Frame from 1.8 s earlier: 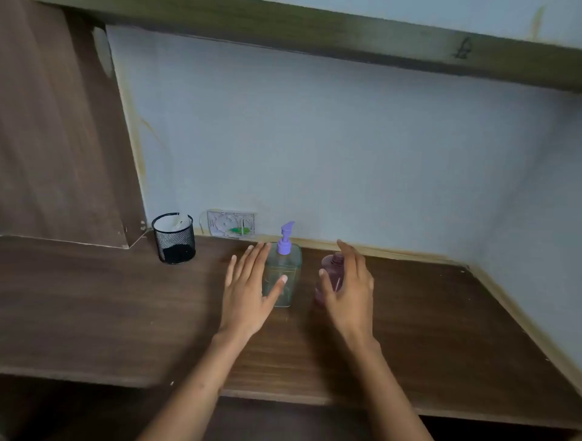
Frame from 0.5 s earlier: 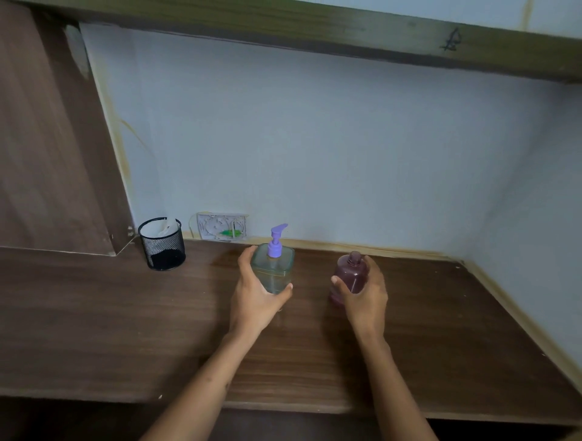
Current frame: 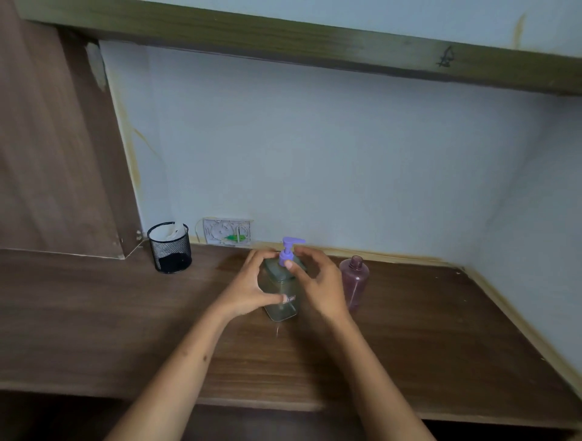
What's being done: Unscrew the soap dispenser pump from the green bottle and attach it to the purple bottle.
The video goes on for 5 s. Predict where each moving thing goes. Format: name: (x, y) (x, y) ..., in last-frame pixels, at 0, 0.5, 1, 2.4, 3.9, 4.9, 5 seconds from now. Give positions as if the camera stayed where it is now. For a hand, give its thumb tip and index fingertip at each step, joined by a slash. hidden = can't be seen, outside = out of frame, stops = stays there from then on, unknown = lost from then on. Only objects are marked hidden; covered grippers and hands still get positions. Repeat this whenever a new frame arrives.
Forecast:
green square bottle: (280, 288) (285, 291) (285, 291) (285, 291) (288, 290) (265, 274) (265, 273)
lilac soap pump: (288, 252) (294, 251) (294, 251) (291, 251) (302, 226) (400, 208) (400, 208)
left hand: (290, 298)/(282, 259) (289, 294)/(286, 254) (291, 294)/(286, 253) (292, 294)/(284, 253) (294, 292)/(287, 253) (271, 276)/(264, 231) (280, 271)/(262, 222)
right hand: (286, 264)/(291, 251) (279, 263)/(289, 255) (278, 260)/(314, 229) (280, 261)/(308, 230) (296, 233)/(323, 207) (395, 218)/(430, 193) (393, 218)/(429, 193)

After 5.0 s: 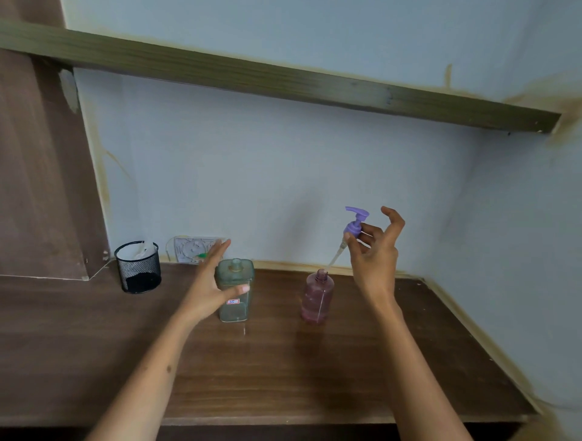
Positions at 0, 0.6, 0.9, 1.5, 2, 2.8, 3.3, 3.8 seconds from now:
lilac soap pump: (356, 224) (332, 247) (325, 263) stops
left hand: (249, 286)/(231, 239) (313, 302)/(309, 273) stops
right hand: (349, 232)/(379, 209) (331, 258)/(347, 230) (327, 273)/(336, 243) (316, 271)/(342, 239) (316, 270)/(340, 238) (323, 273)/(334, 242) (315, 274)/(331, 240) (313, 272)/(334, 243)

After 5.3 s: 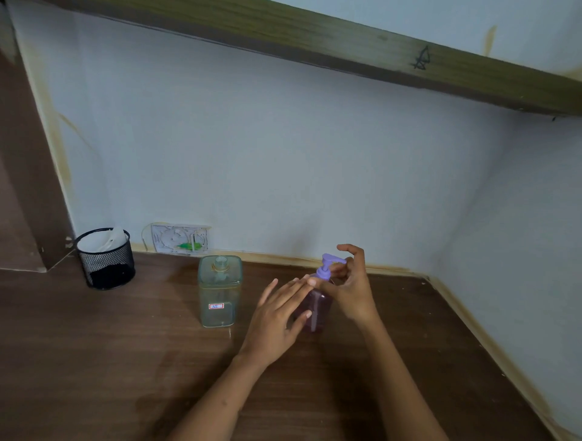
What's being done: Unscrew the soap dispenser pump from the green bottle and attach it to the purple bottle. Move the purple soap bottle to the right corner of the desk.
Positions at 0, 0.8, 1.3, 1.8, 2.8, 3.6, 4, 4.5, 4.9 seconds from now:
purple round bottle: (317, 306) (316, 305) (330, 316) (369, 335) (350, 331) stops
lilac soap pump: (326, 266) (325, 268) (345, 278) (387, 294) (368, 295) (364, 292) stops
left hand: (308, 309)/(309, 278) (312, 311)/(309, 279) (310, 318)/(315, 286) (310, 326)/(318, 301) (290, 339)/(291, 326) (287, 331)/(286, 313) stops
right hand: (308, 279)/(335, 246) (318, 280)/(330, 249) (331, 294)/(358, 265) (362, 296)/(395, 282) (369, 299)/(384, 274) (369, 292)/(368, 290) (372, 285)/(371, 286) stops

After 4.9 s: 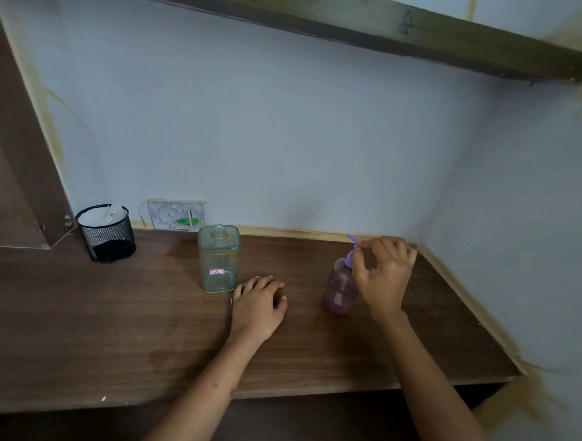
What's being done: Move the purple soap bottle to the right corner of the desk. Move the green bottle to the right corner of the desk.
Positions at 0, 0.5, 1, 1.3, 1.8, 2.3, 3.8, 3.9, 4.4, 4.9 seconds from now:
green square bottle: (218, 258) (218, 258) (218, 258) (218, 258) (218, 258) (218, 258) (367, 264) (393, 270) (464, 289) (479, 289)
purple round bottle: (340, 288) (340, 288) (347, 286) (374, 277) (415, 244) stops
lilac soap pump: (352, 251) (355, 253) (358, 252) (385, 249) (427, 217) stops
left hand: (285, 293)/(283, 279) (284, 295)/(283, 281) (334, 284)/(333, 274) (360, 267)/(373, 287) (365, 250)/(362, 241) (346, 255)/(349, 245) (361, 285)/(350, 242) (386, 290)/(377, 247) (456, 319)/(454, 268) (472, 322)/(469, 271)
right hand: (361, 247)/(360, 249) (366, 260)/(360, 242) (345, 296)/(359, 274) (360, 282)/(383, 259) (404, 240)/(423, 234) (402, 239)/(424, 234) (371, 278)/(392, 255) (396, 284)/(417, 261) (471, 301)/(485, 284) (485, 306)/(499, 287)

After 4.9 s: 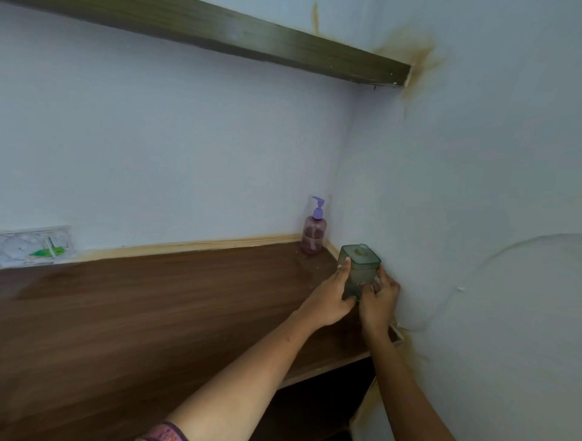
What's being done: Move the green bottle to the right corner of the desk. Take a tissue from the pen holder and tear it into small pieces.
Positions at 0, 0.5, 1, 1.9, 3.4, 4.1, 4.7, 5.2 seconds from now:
left hand: (355, 302)/(348, 256) (325, 296)/(322, 252) (180, 302)/(174, 260) outside outside outside outside outside
right hand: (365, 285)/(376, 265) (337, 286)/(358, 262) (209, 279)/(210, 252) outside outside outside outside outside

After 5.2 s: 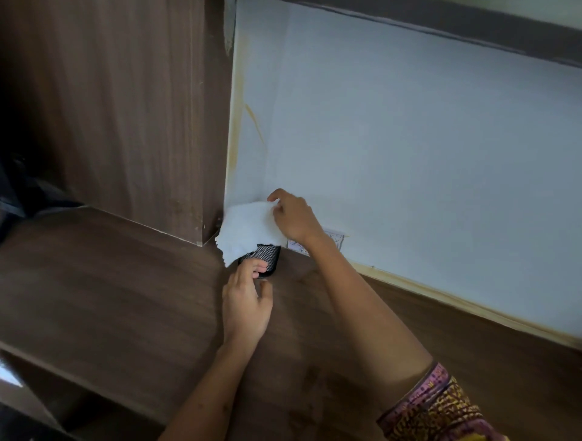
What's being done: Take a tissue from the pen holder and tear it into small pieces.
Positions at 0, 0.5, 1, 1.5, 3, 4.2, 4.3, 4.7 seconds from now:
white tissue with ragged edge: (236, 240) (196, 271) (196, 271) (202, 270) (239, 260) (268, 273) stops
white tissue: (260, 219) (277, 207) (255, 239) (264, 232) stops
left hand: (262, 283)/(268, 265) (240, 277)/(239, 260) (245, 279)/(247, 264) (211, 280)/(192, 267) (240, 258)/(229, 255) (229, 261)/(225, 257) stops
right hand: (282, 208)/(270, 199) (299, 205)/(296, 194) (260, 231)/(271, 244) (230, 277)/(213, 261) (242, 257)/(236, 258) (294, 257)/(299, 247) (295, 255)/(297, 250) (299, 251)/(300, 251)

